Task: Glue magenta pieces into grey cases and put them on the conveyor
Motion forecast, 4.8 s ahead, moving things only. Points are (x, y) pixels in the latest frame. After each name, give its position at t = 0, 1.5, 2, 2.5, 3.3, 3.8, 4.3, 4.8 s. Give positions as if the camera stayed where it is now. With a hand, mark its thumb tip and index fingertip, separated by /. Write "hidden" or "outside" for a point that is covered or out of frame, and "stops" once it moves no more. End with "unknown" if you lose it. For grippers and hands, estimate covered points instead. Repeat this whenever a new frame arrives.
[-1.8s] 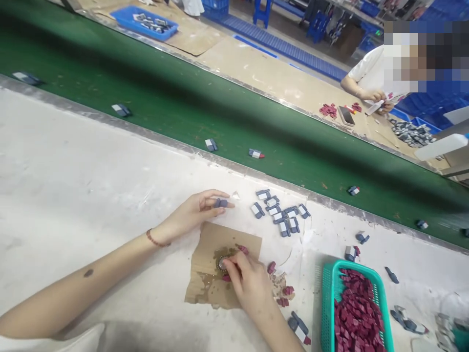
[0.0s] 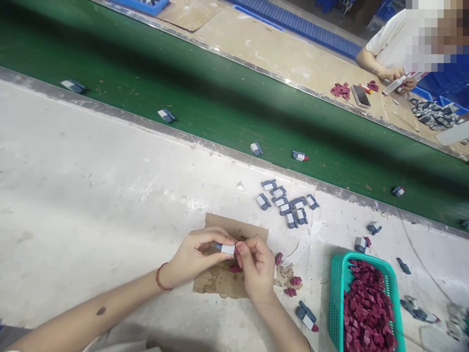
grey case: (226, 248) (376, 191) stops
grey case: (256, 149) (256, 149) (307, 168) (217, 195) (221, 226) (224, 250) (225, 254) (267, 171)
magenta piece: (237, 250) (298, 155) stops
magenta piece: hidden (376, 287) (310, 267) (227, 259) (224, 255) (234, 254) (234, 255) (276, 173)
left hand: (233, 254)/(233, 248) (287, 167)/(287, 169) (305, 166)/(304, 172) (231, 197)/(229, 199) (226, 234)/(234, 221) (224, 249)/(237, 248) (229, 255)/(239, 251) (267, 175)/(269, 168)
right hand: (240, 240)/(241, 257) (362, 279)/(356, 274) (300, 254)/(298, 255) (234, 254)/(226, 262) (234, 255)/(226, 266) (244, 252)/(242, 255) (239, 253)/(236, 260) (325, 277)/(315, 270)

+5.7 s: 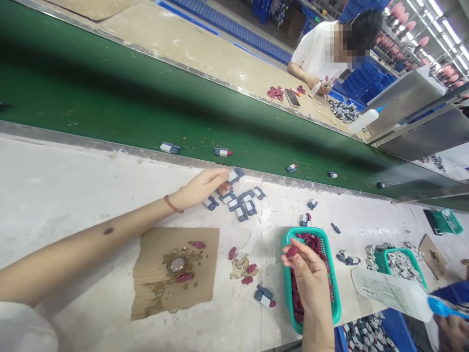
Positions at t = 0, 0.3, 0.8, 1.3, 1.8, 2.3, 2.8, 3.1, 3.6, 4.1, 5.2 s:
grey case: (234, 176) (157, 204) (92, 230) (93, 225) (108, 247) (118, 261) (178, 191) (201, 164) (229, 156) stops
grey case: (170, 148) (170, 148) (170, 148) (170, 148) (170, 148) (170, 148) (170, 148) (170, 148) (270, 169) (212, 198) (126, 233)
magenta piece: (292, 251) (217, 254) (143, 261) (146, 258) (161, 250) (145, 255) (184, 249) (212, 166) (237, 157) stops
magenta piece: hidden hidden hidden hidden hidden hidden hidden hidden (302, 242) (239, 262) (153, 256)
left hand: (229, 172)/(229, 188) (178, 207)/(180, 214) (155, 235)/(160, 232) (156, 237)/(165, 223) (153, 244)/(148, 268) (162, 255)/(148, 277) unknown
right hand: (294, 251)/(288, 240) (225, 254)/(225, 254) (174, 261)/(166, 265) (175, 261)/(168, 270) (188, 253)/(187, 252) (183, 258)/(172, 263) (210, 257)/(197, 256) (302, 242)/(297, 237) (297, 241)/(293, 240) (242, 251)/(245, 256) (177, 259)/(171, 273)

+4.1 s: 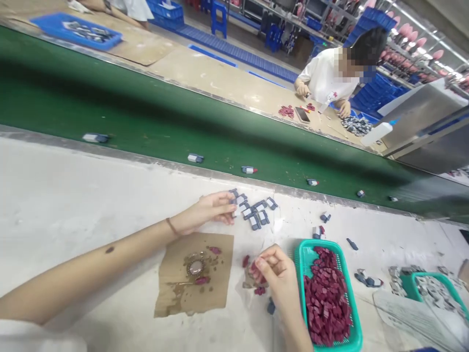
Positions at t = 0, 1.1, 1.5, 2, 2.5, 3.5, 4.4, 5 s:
grey case: (234, 205) (163, 230) (171, 240) (174, 245) (196, 235) (250, 159) stops
grey case: (195, 157) (195, 157) (195, 157) (195, 157) (195, 157) (277, 177) (169, 223) (164, 229)
magenta piece: (255, 266) (174, 251) (180, 237) (177, 240) (205, 234) (257, 159) stops
magenta piece: hidden hidden hidden hidden hidden (318, 260) (192, 255) (183, 258)
left hand: (240, 205)/(237, 205) (182, 242)/(188, 237) (184, 251)/(199, 243) (187, 256)/(202, 250) (200, 240)/(212, 235) (276, 181)/(277, 180) (179, 227)/(191, 223) (181, 233)/(185, 226)
right hand: (256, 258)/(259, 264) (196, 263)/(191, 276) (204, 241)/(210, 252) (197, 246)/(200, 255) (215, 249)/(210, 241) (316, 262)/(311, 260) (201, 260)/(194, 263) (203, 261)/(190, 269)

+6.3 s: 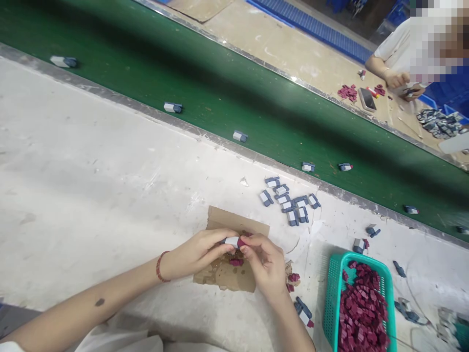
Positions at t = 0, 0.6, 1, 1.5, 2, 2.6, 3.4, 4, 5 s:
grey case: (232, 242) (295, 178) (312, 175) (334, 170) stops
grey case: (309, 167) (309, 167) (309, 167) (318, 176) (234, 203) (234, 222) (235, 241) (236, 241) (303, 168)
grey case: (173, 108) (173, 108) (173, 108) (173, 108) (173, 108) (173, 108) (173, 108) (173, 108) (304, 165)
magenta piece: (241, 242) (306, 180) (314, 178) (326, 175) (343, 172) stops
magenta piece: hidden hidden (335, 276) (326, 274) (239, 248) (233, 249) (249, 242) (240, 242) (262, 151)
left hand: (232, 244)/(238, 249) (288, 175)/(287, 174) (324, 177)/(326, 172) (341, 191)/(339, 184) (248, 211)/(241, 203) (235, 225)/(235, 219) (236, 240)/(240, 242) (238, 243)/(242, 247) (308, 168)/(309, 167)
right hand: (244, 246)/(237, 244) (333, 278)/(325, 263) (356, 289)/(346, 280) (354, 292)/(343, 282) (246, 254)/(239, 258) (244, 255)/(228, 261) (253, 243)/(251, 242) (248, 246)/(240, 247) (368, 308)/(360, 294)

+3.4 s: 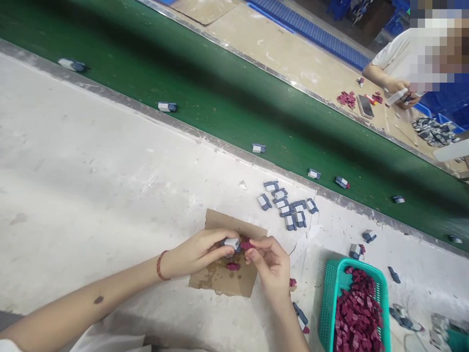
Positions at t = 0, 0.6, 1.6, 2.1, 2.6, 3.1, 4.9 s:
grey case: (232, 244) (233, 245) (302, 173) stops
grey case: (314, 174) (314, 174) (314, 174) (382, 217) (329, 238) (318, 228) (318, 228)
grey case: (259, 148) (259, 148) (306, 171) (310, 186) (314, 200) (318, 214) (318, 214)
grey case: (167, 107) (167, 107) (167, 107) (167, 107) (167, 107) (239, 148) (241, 153)
magenta piece: (246, 245) (252, 249) (384, 206) stops
left hand: (234, 244)/(237, 247) (235, 248)/(240, 251) (307, 173)/(308, 171) (357, 209)/(354, 203) (317, 236)/(325, 227) (243, 154)/(250, 149) (242, 155)/(244, 153)
right hand: (251, 248)/(248, 247) (246, 251)/(238, 252) (363, 314)/(355, 300) outside unknown

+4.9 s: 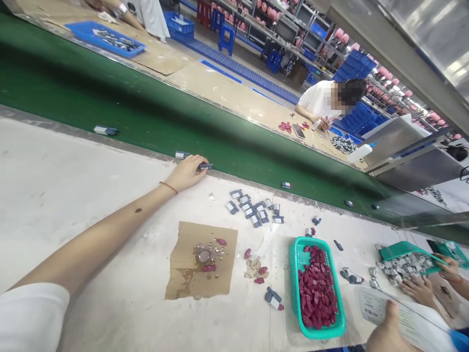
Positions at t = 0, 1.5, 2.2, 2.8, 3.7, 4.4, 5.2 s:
grey case: (205, 166) (199, 178) stops
grey case: (182, 155) (196, 167) (196, 214) (200, 224) (206, 237) (201, 157) (214, 159)
grey case: (106, 130) (106, 130) (106, 130) (106, 130) (106, 130) (106, 130) (227, 168)
magenta piece: hidden (292, 243) (201, 235) (219, 220) (219, 228) (211, 158) (222, 159)
magenta piece: hidden hidden hidden hidden hidden (304, 264) (230, 240)
glue bottle with blue nozzle: (403, 323) (349, 265) (349, 265) (349, 265) (349, 265) hidden hidden
left hand: (206, 169)/(209, 167) (201, 164)/(194, 161) (198, 216)/(198, 211) (205, 230)/(204, 228) (209, 248)/(207, 246) (206, 156)/(204, 155) (229, 175)/(230, 172)
right hand: (377, 293)/(435, 328) (295, 248)/(291, 243) (210, 248)/(201, 249) (225, 233)/(222, 232) (217, 240)/(211, 242) (301, 260)/(298, 263) (232, 236)/(230, 246)

